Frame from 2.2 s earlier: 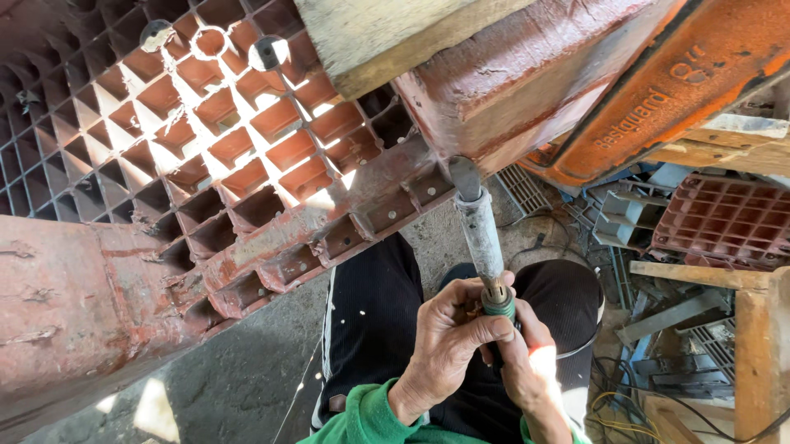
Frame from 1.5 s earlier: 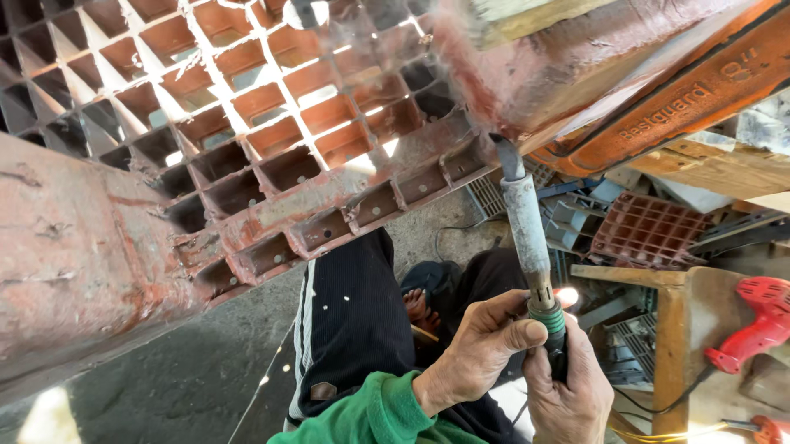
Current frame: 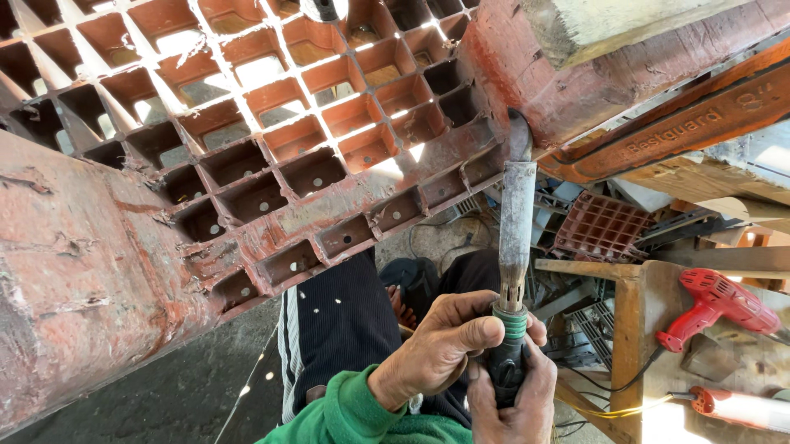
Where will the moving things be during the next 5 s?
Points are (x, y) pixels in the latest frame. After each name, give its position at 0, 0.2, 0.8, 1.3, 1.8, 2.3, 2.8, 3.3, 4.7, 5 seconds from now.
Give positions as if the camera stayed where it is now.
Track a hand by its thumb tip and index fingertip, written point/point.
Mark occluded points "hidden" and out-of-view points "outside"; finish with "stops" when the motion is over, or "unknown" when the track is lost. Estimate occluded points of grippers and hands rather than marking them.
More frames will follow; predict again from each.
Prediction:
soldering iron with green and black handle: (513, 261) (511, 256) (516, 282) (524, 271) (522, 276) (516, 259) (519, 262) (508, 236) (505, 231) (517, 224)
left hand: (495, 322)/(526, 322) (489, 317)/(522, 319) (499, 345)/(527, 340) (505, 336)/(539, 329) (511, 335)/(542, 327) (496, 321)/(527, 315) (499, 324)/(530, 318) (517, 297)/(525, 275) (522, 267)/(508, 251) (535, 262)/(516, 250)
right hand: (475, 366)/(522, 336) (470, 368)/(513, 336) (487, 384)/(527, 353) (492, 370)/(537, 346) (496, 373)/(537, 344) (482, 363)/(524, 335) (486, 363)/(529, 335) (497, 305)/(508, 286) (500, 282)/(480, 257) (507, 280)/(484, 261)

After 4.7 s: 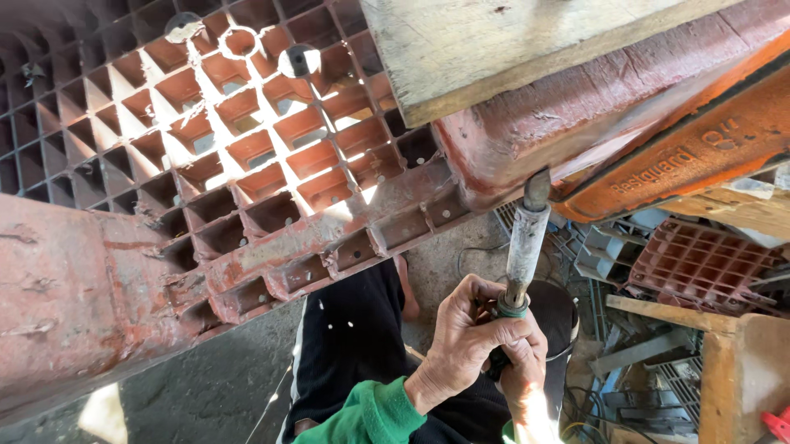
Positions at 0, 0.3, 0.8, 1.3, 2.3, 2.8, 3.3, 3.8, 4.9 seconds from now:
soldering iron with green and black handle: (518, 276) (529, 270) (523, 273) (513, 285) (429, 341) (405, 356) (406, 352) (377, 346) (381, 338)
left hand: (521, 322)/(510, 301) (528, 320)/(513, 303) (523, 321)/(512, 303) (519, 339)/(499, 321) (47, 433)/outside (74, 382)/outside (80, 380)/outside (71, 378)/outside (43, 271)/(36, 255)
right hand: (514, 331)/(500, 299) (520, 331)/(504, 305) (508, 336)/(495, 313) (495, 355)/(477, 331) (445, 427)/(446, 365) (440, 431)/(440, 374) (441, 416)/(434, 372) (427, 408)/(417, 363) (431, 413)/(420, 362)

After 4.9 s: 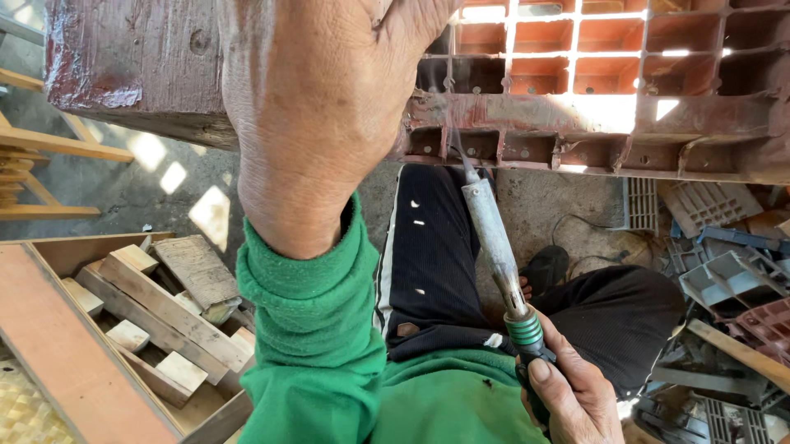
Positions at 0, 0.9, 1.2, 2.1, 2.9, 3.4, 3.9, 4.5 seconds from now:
soldering iron with green and black handle: (506, 276) (504, 282) (500, 281) (499, 276) (505, 288) (510, 293) (499, 288) (492, 293)
left hand: (438, 8)/outside (417, 271)/(410, 237) (504, 370)/(541, 329) (508, 358)/(547, 355) (520, 371)/(558, 363) (525, 375)/(568, 359) (515, 370)/(556, 359) (527, 364)/(559, 349)
right hand: (537, 367)/(533, 317) (528, 360)/(531, 313) (531, 368)/(532, 313) (533, 321)/(531, 296) (539, 373)/(533, 328) (539, 382)/(546, 324) (530, 375)/(535, 319) (521, 374)/(523, 319)

